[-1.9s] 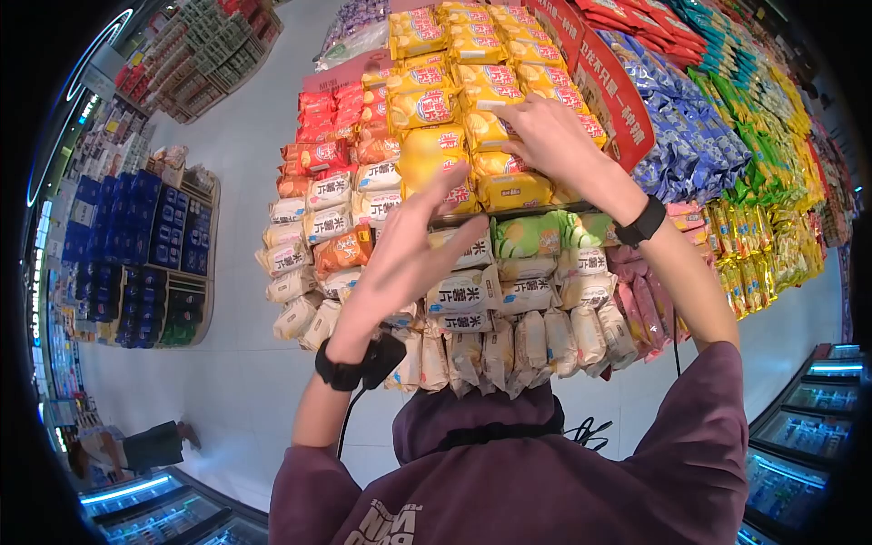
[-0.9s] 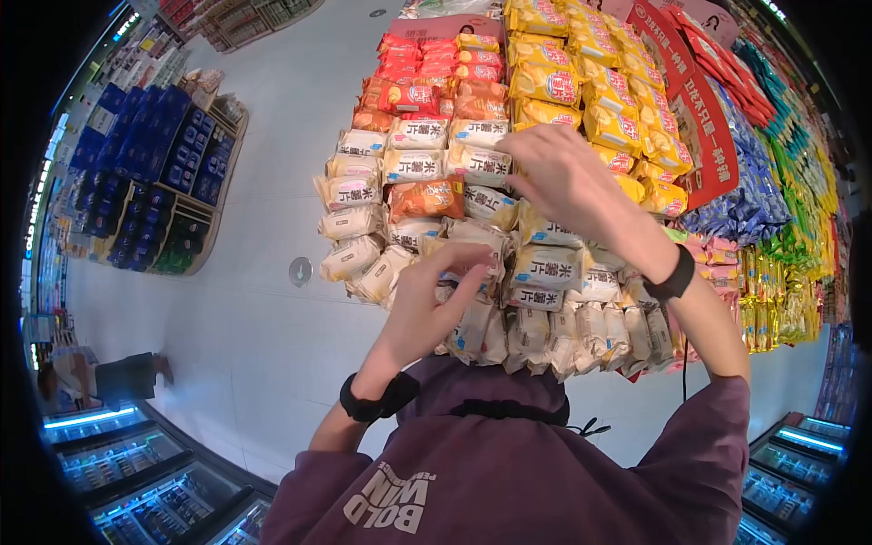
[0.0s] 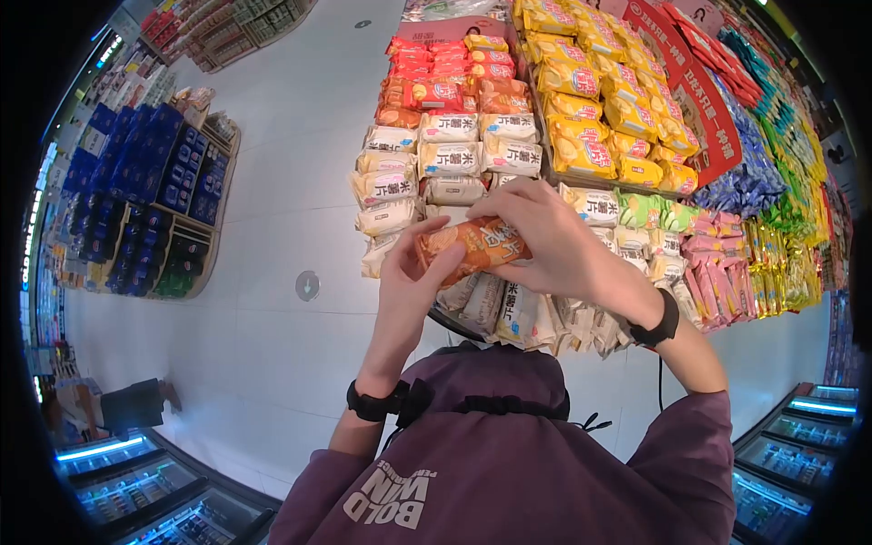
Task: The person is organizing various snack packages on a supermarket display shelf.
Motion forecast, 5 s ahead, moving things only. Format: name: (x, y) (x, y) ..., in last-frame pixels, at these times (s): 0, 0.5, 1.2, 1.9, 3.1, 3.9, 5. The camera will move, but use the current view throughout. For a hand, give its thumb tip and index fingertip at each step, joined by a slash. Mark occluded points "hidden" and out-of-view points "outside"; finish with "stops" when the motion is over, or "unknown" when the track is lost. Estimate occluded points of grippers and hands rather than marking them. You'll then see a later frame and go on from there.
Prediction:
orange snack pack: (474, 247) (508, 299) (598, 321) (632, 344) (496, 298) (459, 248) (622, 294)
white rice chip pack: (512, 243) (512, 243) (512, 243) (502, 238) (463, 188) (456, 186) (456, 186)
left hand: (457, 246)/(449, 220) (503, 328)/(497, 285) (535, 278)/(525, 237) (518, 262)/(532, 213) (470, 192)/(476, 151) (418, 229)/(425, 218) (590, 273)/(588, 284)
right hand: (499, 265)/(478, 208) (530, 325)/(528, 274) (613, 334)/(616, 299) (645, 360)/(647, 321) (499, 314)/(522, 273) (499, 250)/(506, 261) (668, 295)/(664, 306)

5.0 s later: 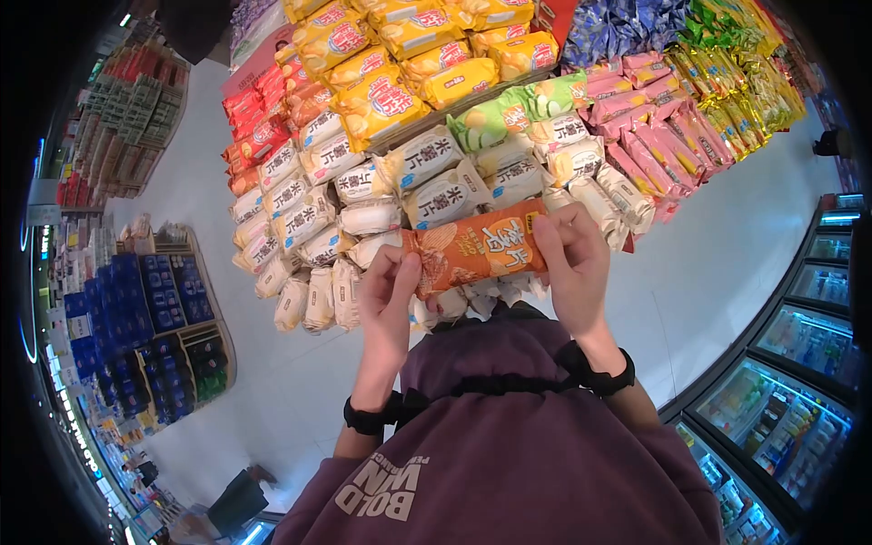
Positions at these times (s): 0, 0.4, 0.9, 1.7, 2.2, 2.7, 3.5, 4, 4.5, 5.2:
orange snack pack: (477, 248) (499, 242) (511, 261) (474, 242) (490, 281) (329, 379) (283, 392) (263, 317) (259, 279) (216, 243)
left hand: (411, 255)/(419, 265) (490, 273)/(458, 230) (509, 289)/(486, 250) (482, 267)/(459, 248) (507, 324)/(470, 280) (350, 409)/(315, 372) (285, 397)/(274, 373) (269, 316)/(265, 297) (218, 212)/(221, 204) (268, 127)/(279, 103)
right hand: (538, 222)/(542, 236) (541, 239)/(556, 225) (539, 274)/(530, 227) (524, 270)/(526, 199) (487, 328)/(475, 239) (329, 396)/(322, 342) (298, 412)/(283, 380) (277, 341)/(257, 303) (268, 302)/(264, 259) (220, 265)/(214, 234)

